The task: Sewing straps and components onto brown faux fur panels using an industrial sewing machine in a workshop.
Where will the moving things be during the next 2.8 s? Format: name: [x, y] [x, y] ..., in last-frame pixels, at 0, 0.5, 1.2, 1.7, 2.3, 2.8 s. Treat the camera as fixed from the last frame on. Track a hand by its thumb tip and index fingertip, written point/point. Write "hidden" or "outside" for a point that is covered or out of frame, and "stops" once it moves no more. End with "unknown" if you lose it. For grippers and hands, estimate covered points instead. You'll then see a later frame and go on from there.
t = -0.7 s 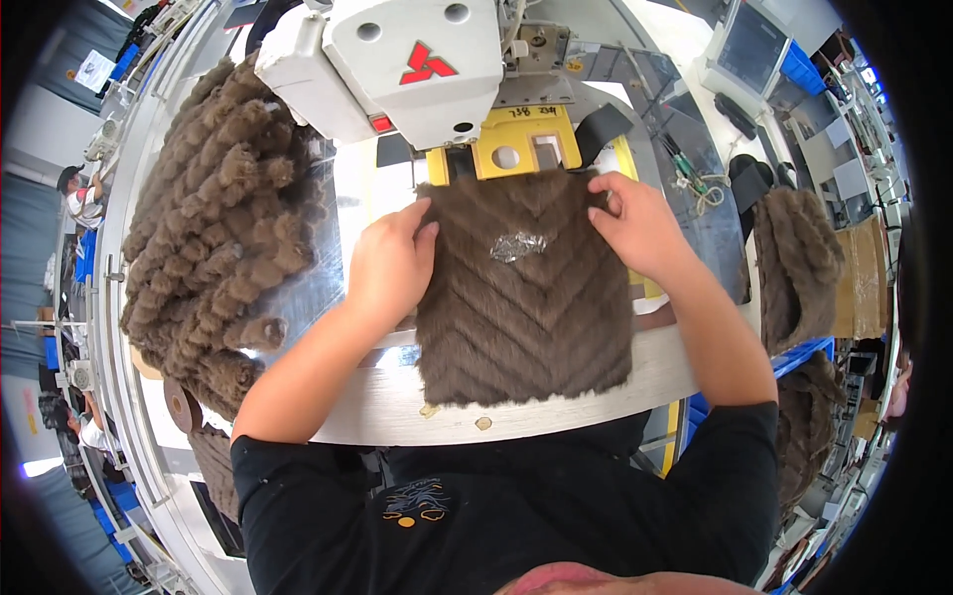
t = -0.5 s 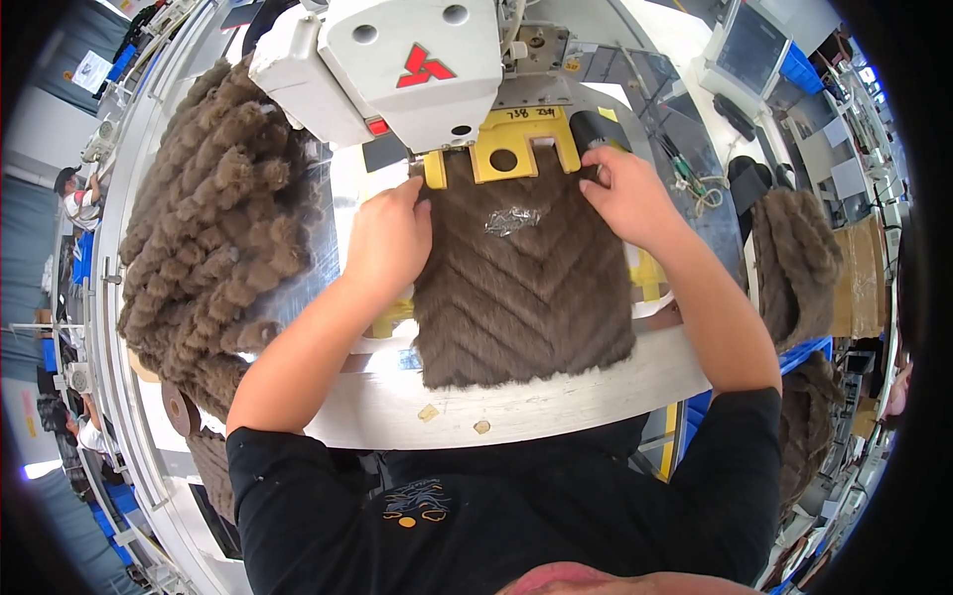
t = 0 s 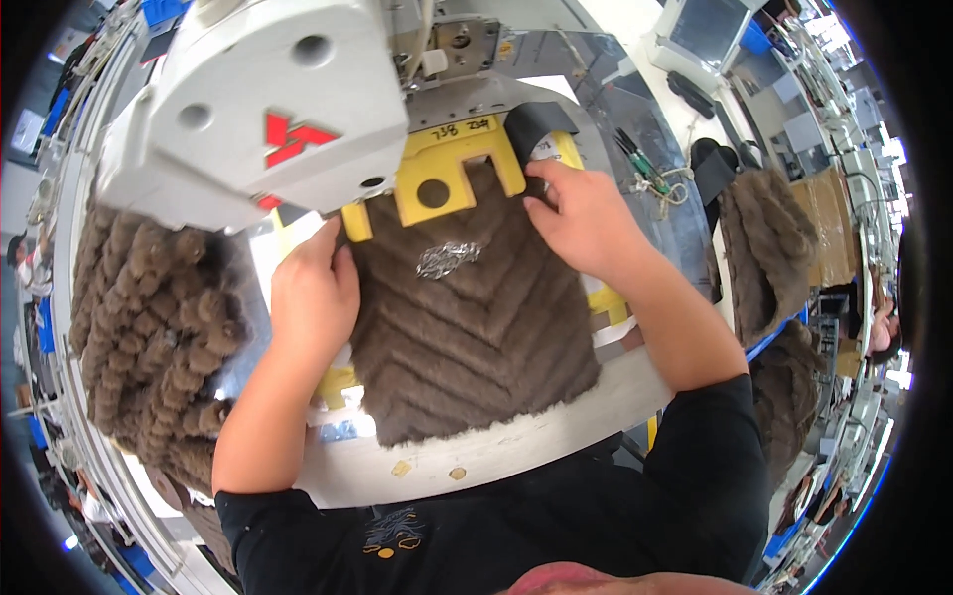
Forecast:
brown faux fur panel with silver emblem: [465, 309] [469, 307] [469, 307] [472, 304] [474, 309] [479, 333]
black strap: [536, 125] [536, 125] [524, 110] [516, 78] hidden hidden
left hand: [340, 252]/[334, 223] [336, 258]/[333, 230] [342, 252]/[337, 223] [346, 253]/[340, 223] [358, 277]/[349, 235] [370, 302]/[369, 261]
right hand: [532, 203]/[534, 176] [537, 203]/[538, 179] [532, 137]/[554, 153] [510, 70]/[521, 80] [555, 251]/[564, 229] [560, 273]/[566, 252]

